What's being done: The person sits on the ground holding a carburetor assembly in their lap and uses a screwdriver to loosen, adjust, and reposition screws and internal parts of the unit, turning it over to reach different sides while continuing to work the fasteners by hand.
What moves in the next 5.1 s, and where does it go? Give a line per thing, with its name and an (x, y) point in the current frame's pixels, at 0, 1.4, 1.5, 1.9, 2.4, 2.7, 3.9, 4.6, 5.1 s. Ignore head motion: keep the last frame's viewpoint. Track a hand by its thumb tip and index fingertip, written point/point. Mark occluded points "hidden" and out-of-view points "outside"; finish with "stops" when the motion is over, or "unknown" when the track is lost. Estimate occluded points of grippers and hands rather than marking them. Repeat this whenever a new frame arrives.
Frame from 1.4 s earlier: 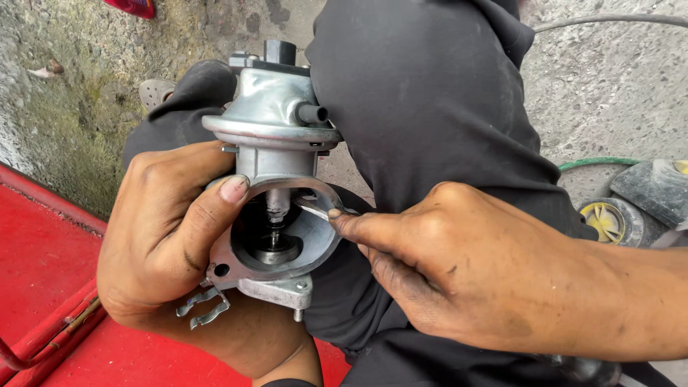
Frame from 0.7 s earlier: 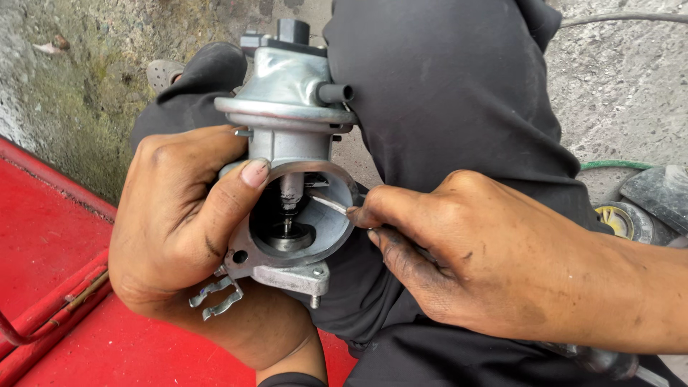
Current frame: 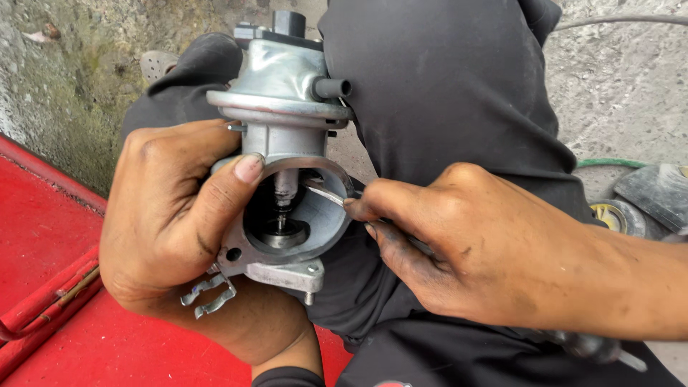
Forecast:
silver metal carburetor assembly: (282, 157) (295, 149) (298, 145) (303, 144) (301, 143) (312, 141) (306, 143) stops
screwdriver with worn dark handle: (342, 201) (397, 202) (401, 203) (380, 193) (388, 195) (379, 201) stops
left hand: (262, 169)/(231, 177) (281, 152)/(240, 161) (283, 150)/(240, 161) (290, 150)/(249, 161) (290, 150)/(255, 159) (304, 148)/(296, 151) (292, 152)/(294, 154) (289, 151)/(261, 167) (286, 153)/(290, 157)
right hand: (391, 249)/(377, 231) (417, 228)/(376, 187) (414, 230)/(373, 185) (418, 233)/(369, 193) (419, 232)/(372, 191) (422, 237)/(371, 204) stops

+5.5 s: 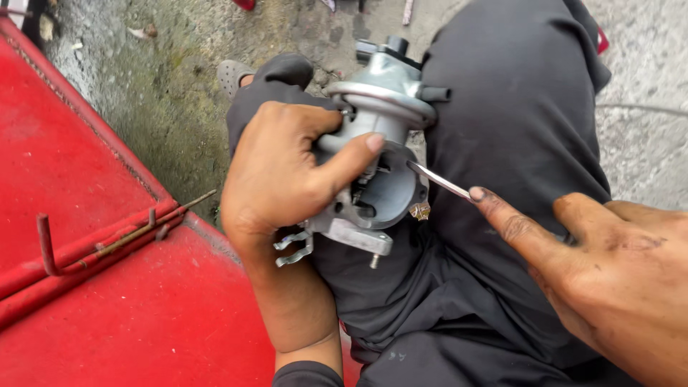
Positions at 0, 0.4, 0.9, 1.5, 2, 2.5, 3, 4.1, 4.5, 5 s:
silver metal carburetor assembly: (374, 156) (363, 141) (360, 138) (359, 139) (359, 137) (360, 140) (342, 127) (334, 137) stops
screwdriver with worn dark handle: (467, 196) (442, 174) (430, 167) (439, 171) (435, 169) (429, 170) (614, 228) (525, 223) (475, 217) (477, 207)
left hand: (373, 144)/(323, 155) (375, 144)/(326, 157) (376, 142)/(327, 154) (377, 138)/(329, 154) (377, 141)/(327, 155) (379, 143)/(326, 156) (369, 171)/(304, 128) (367, 180)/(316, 94) (361, 176)/(320, 101) (363, 177)/(317, 94)
right hand: (544, 261)/(481, 202) (531, 220)/(461, 179) (524, 202)/(460, 171) (522, 201)/(454, 167) (520, 199)/(456, 167) (517, 203)/(454, 168) outside/(624, 210) (577, 261)/(520, 230) (524, 252)/(493, 223) (505, 237)/(477, 205)

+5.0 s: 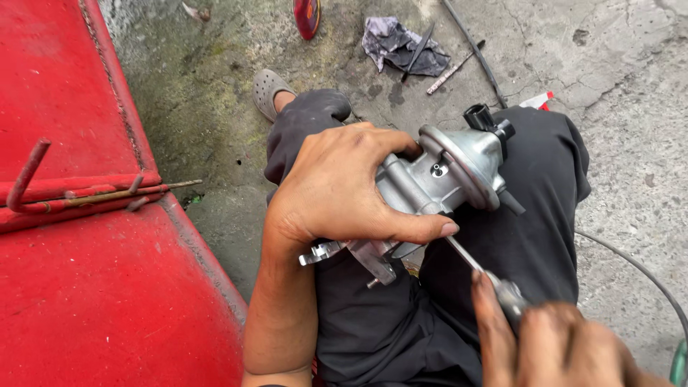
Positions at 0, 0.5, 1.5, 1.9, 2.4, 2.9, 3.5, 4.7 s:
screwdriver with worn dark handle: (499, 286) (508, 302) (494, 291) (493, 290) (506, 291) (495, 289) (488, 284) (512, 288)
right hand: (516, 317)/(500, 284) (526, 330)/(505, 299) (492, 319)/(557, 350) (504, 313)/(552, 323) (554, 322)/(502, 280) (547, 317)/(502, 277) (507, 283)/(482, 261) (570, 329)/(510, 283)

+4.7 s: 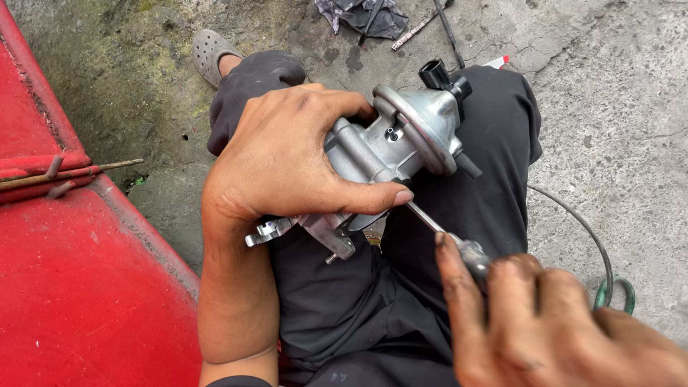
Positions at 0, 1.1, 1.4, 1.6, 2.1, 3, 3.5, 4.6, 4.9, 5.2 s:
left hand: (394, 199)/(362, 116) (381, 201)/(358, 118) (377, 199)/(354, 119) (377, 203)/(357, 117) (374, 198)/(357, 122) (386, 188)/(365, 121) (390, 190)/(364, 118) stops
right hand: (516, 282)/(462, 243) (505, 287)/(458, 237) (506, 295)/(463, 230) (500, 292)/(465, 235) (493, 298)/(463, 242) (509, 350)/(547, 311) (524, 329)/(562, 292) (517, 357)/(543, 334) (523, 353)/(512, 280) (518, 351)/(555, 341)

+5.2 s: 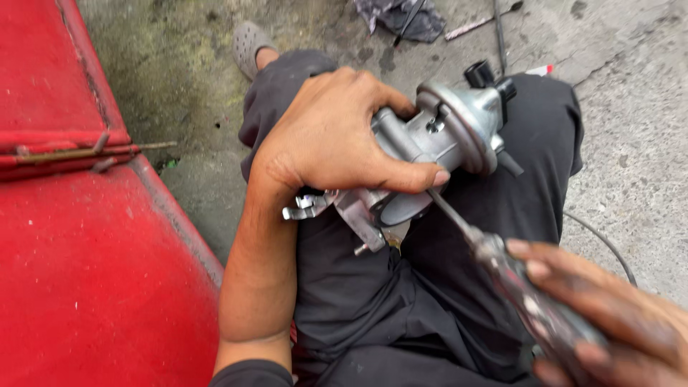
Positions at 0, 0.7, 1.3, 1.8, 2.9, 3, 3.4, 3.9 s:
silver metal carburetor assembly: (414, 147) (415, 147) (414, 147) (413, 147) (394, 154) stops
screwdriver with worn dark handle: (492, 253) (500, 258) (506, 266) (499, 257) (483, 253) (480, 246) (457, 255) (467, 248)
left hand: (429, 182)/(400, 108) (431, 182)/(400, 110) (432, 183)/(402, 106) (434, 179)/(402, 104) (407, 189)/(394, 119) (407, 188)/(394, 118) (406, 188)/(393, 117) (398, 186)/(389, 116)
right hand: (540, 355)/(587, 341) (551, 364)/(567, 339) (552, 338)/(543, 285) (548, 350)/(578, 319) (509, 343)/(564, 319) (497, 327)/(555, 309) (482, 333)/(507, 300) (482, 320)/(505, 278)

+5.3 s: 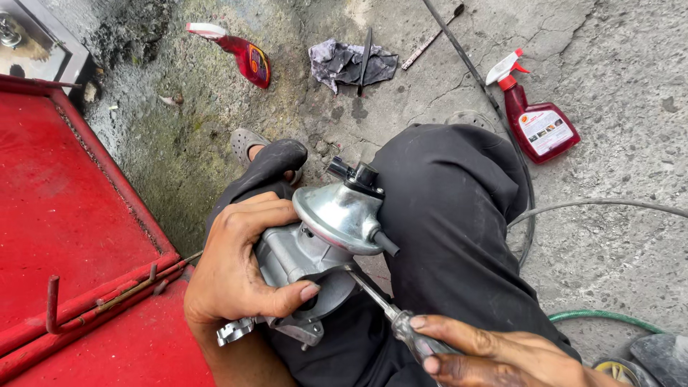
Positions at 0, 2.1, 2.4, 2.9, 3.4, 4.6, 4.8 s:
silver metal carburetor assembly: (303, 258) (306, 213) (322, 234) (318, 234) (313, 260) (289, 269) (287, 273)
screwdriver with worn dark handle: (404, 325) hidden (402, 335) (554, 272) (609, 303) outside outside
left hand: (312, 293)/(308, 220) (336, 211)/(314, 154) (312, 230)/(310, 190) (316, 230)/(299, 216) (316, 276)/(307, 233) (279, 273)/(291, 248) (275, 276)/(288, 246)

